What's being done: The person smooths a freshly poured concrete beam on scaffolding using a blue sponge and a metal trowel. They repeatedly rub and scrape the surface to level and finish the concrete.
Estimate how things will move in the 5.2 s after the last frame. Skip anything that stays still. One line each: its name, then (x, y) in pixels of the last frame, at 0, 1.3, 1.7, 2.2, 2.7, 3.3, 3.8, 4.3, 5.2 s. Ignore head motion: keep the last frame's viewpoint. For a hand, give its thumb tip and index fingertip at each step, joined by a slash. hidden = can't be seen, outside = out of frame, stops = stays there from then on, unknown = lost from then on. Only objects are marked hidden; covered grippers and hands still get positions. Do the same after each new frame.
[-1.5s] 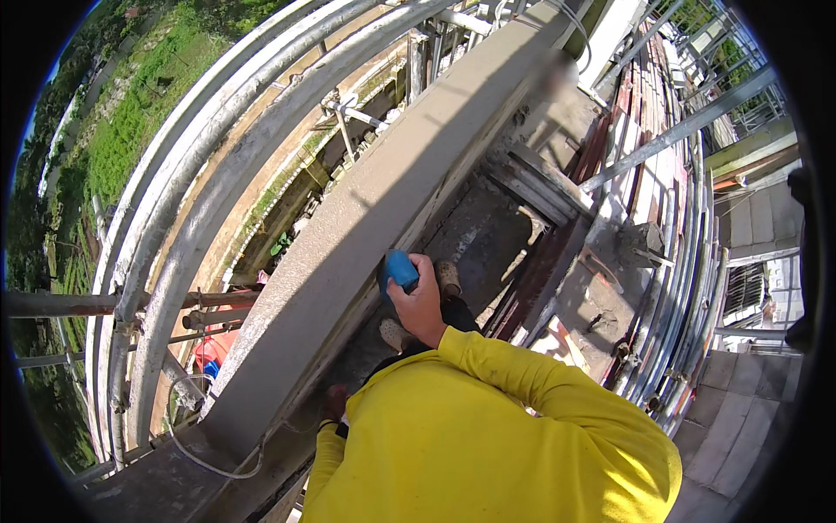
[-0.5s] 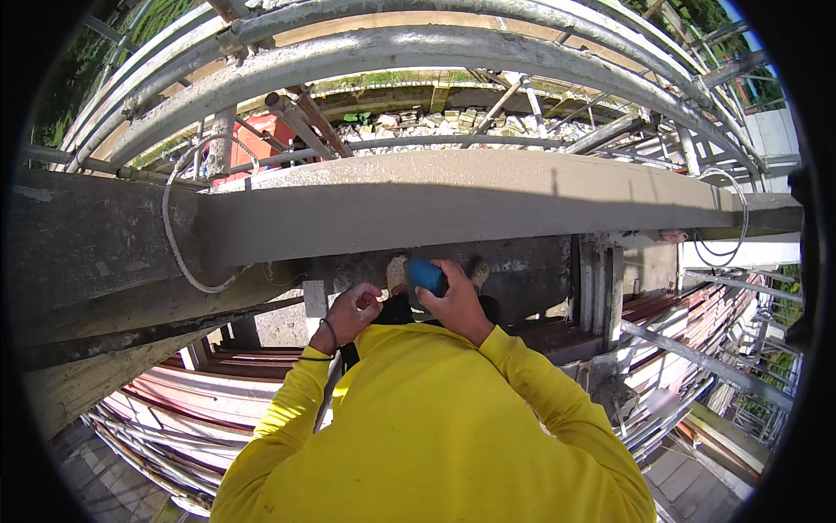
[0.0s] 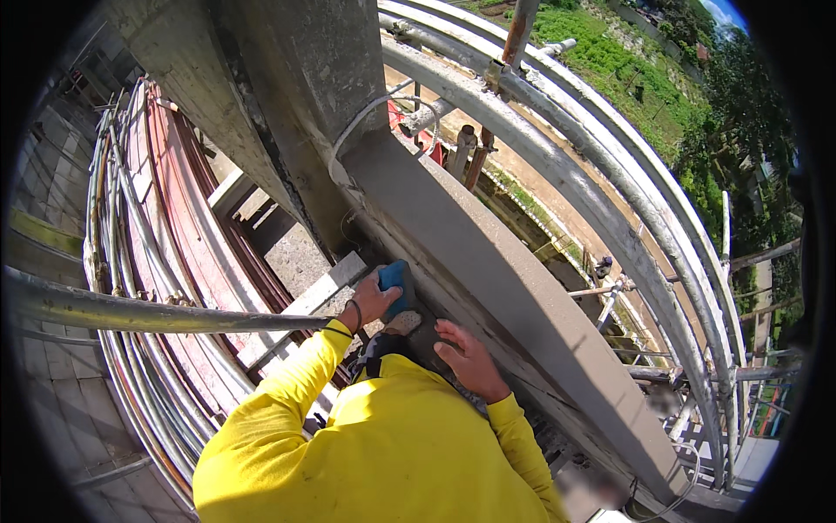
blue sponge: (396, 284) (454, 301) (581, 330) (493, 189) (506, 183) (530, 216) (467, 163) (490, 200) (421, 145)
left hand: (394, 287)/(388, 271) (458, 315)/(454, 287) (582, 336)/(583, 305) (504, 189)/(497, 168) (518, 189)/(512, 167) (539, 221)/(535, 195) (474, 163)/(471, 134) (493, 215)/(484, 183) (434, 152)/(424, 121)
right hand: (440, 342)/(440, 322) (507, 441)/(507, 434) (508, 426)/(507, 424) (441, 458)/(441, 457) (486, 451)/(487, 447) (452, 458)/(452, 455) (481, 453)/(482, 450) (458, 445)/(456, 442) (447, 465)/(441, 461)

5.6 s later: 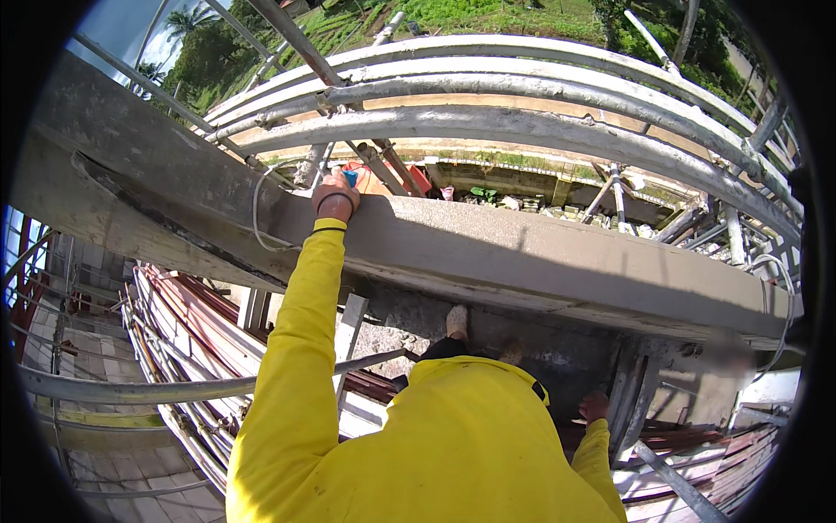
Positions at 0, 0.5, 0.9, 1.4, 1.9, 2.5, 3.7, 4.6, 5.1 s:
blue sponge: (349, 178) (391, 173) (427, 176) (401, 182) (487, 184) (342, 274) (405, 184) (572, 453) (528, 493)
left hand: (355, 189)/(336, 174) (391, 184)/(377, 169) (433, 189)/(414, 162) (404, 198)/(390, 188) (490, 206)/(479, 177) (338, 267)/(338, 266) (409, 208)/(390, 174) (523, 355)/(550, 354) (552, 364)/(567, 365)
right hand: (594, 393)/(588, 390) (582, 399)/(577, 397) (603, 377)/(597, 377) (589, 372)/(585, 367) (574, 303)/(568, 304) (565, 275)/(562, 273) (519, 271)/(516, 268) (578, 462)/(573, 459) (528, 504)/(527, 498)

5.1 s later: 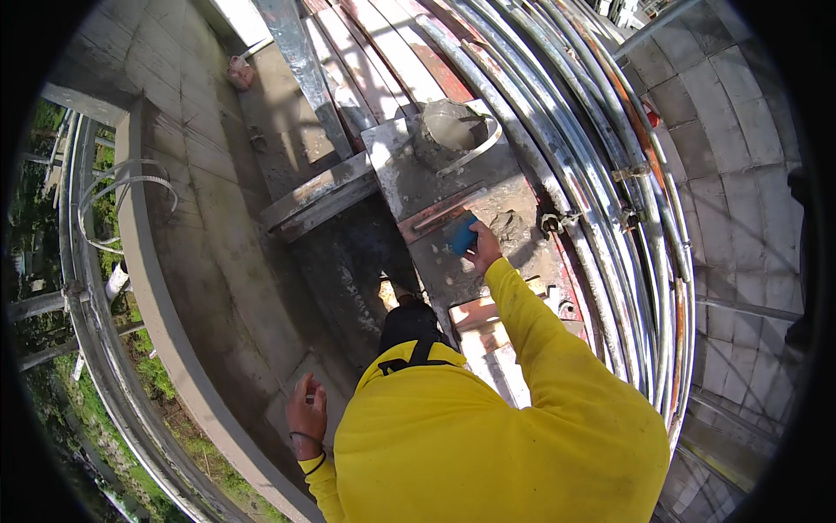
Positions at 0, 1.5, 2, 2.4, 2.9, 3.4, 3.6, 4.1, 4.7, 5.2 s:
thin metal scraping blade: hidden hidden hidden hidden hidden (351, 201) (294, 234) (293, 257) (313, 280) (291, 344)
left hand: (321, 391)/(311, 374) (364, 447)/(360, 445) (402, 441)/(404, 436) (384, 459)/(382, 454) (391, 461)/(389, 457) (343, 378)/(332, 370) (308, 312)/(306, 310) (305, 326)/(309, 329) (321, 351)/(321, 354) (327, 382)/(312, 378)
right hand: (471, 224)/(468, 226) (458, 133)/(465, 132) (457, 126)/(464, 125) (451, 129)/(455, 124) (407, 151)/(420, 160) (353, 200)/(353, 201) (317, 281)/(317, 281) (291, 239)/(289, 243) (343, 168)/(356, 151) (258, 320)/(269, 324)

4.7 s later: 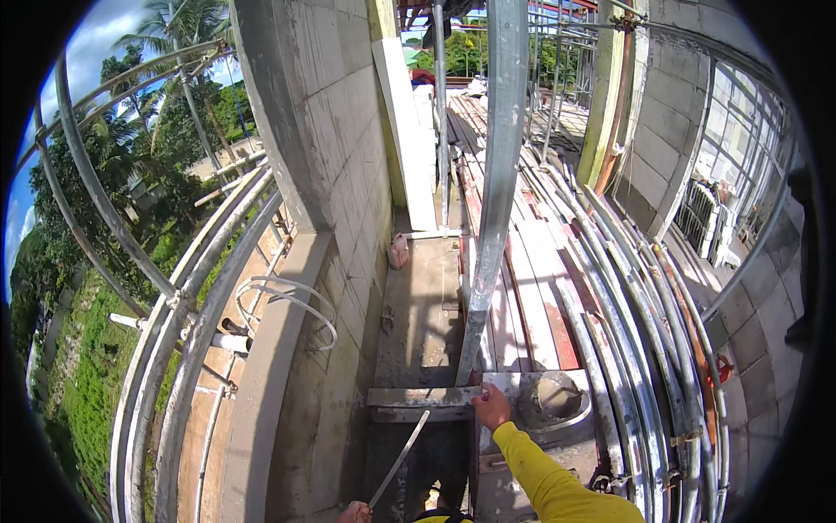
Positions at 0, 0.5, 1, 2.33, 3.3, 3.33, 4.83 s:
thin metal scraping blade: (398, 460) (359, 492) outside hidden hidden hidden hidden
left hand: (367, 509)/(364, 510) outside/(349, 520) outside unknown
right hand: (471, 397)/(486, 388) (352, 464)/(355, 471) outside unknown

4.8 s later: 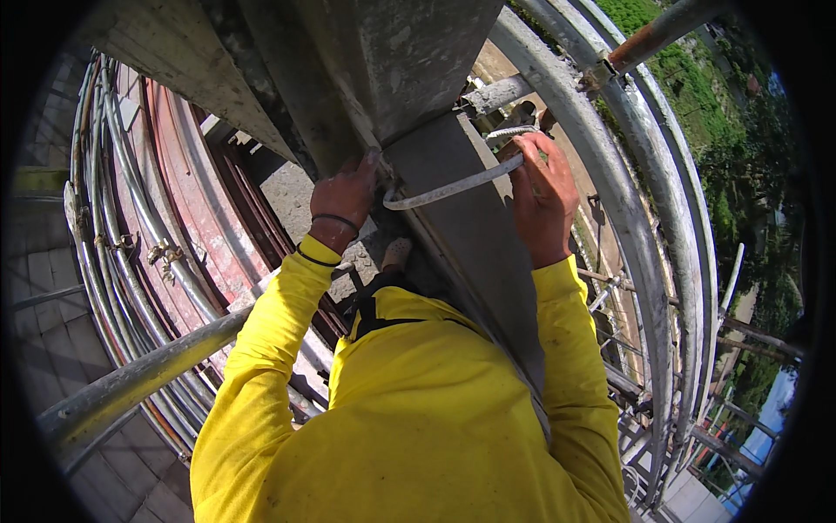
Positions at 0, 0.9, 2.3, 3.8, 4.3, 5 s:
looped white cable: (477, 179) (476, 176) (478, 174) (473, 169) (472, 168) (471, 159)
right hand: (519, 167)/(520, 141) (519, 164)/(519, 137) (520, 162)/(519, 137) (519, 153)/(516, 128) (520, 152)/(516, 128) (515, 144)/(511, 120)

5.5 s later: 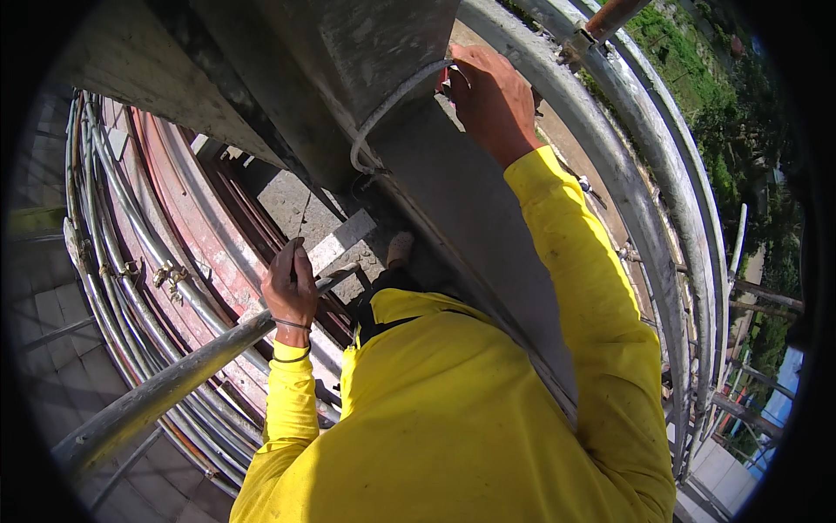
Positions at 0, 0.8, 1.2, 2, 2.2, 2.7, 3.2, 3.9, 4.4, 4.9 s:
thin metal scraping blade: (303, 220) (381, 199) (406, 222) (363, 200) (359, 188) (374, 217) (425, 244) hidden hidden hidden
left hand: (299, 250)/(297, 240) (363, 277)/(345, 255) (382, 278)/(377, 246) (349, 232)/(357, 202) (345, 230)/(352, 203) (371, 250)/(370, 222) (430, 267)/(438, 267) (436, 238)/(401, 206) (426, 283)/(389, 248) (432, 218)/(403, 191)
right hand: (460, 76)/(454, 60) (372, 230)/(370, 228) (565, 160)/(572, 163) (601, 230)/(604, 249) (606, 234)/(606, 252) (613, 237)/(614, 256) (619, 195)/(626, 192) (625, 157)/(631, 151) stops

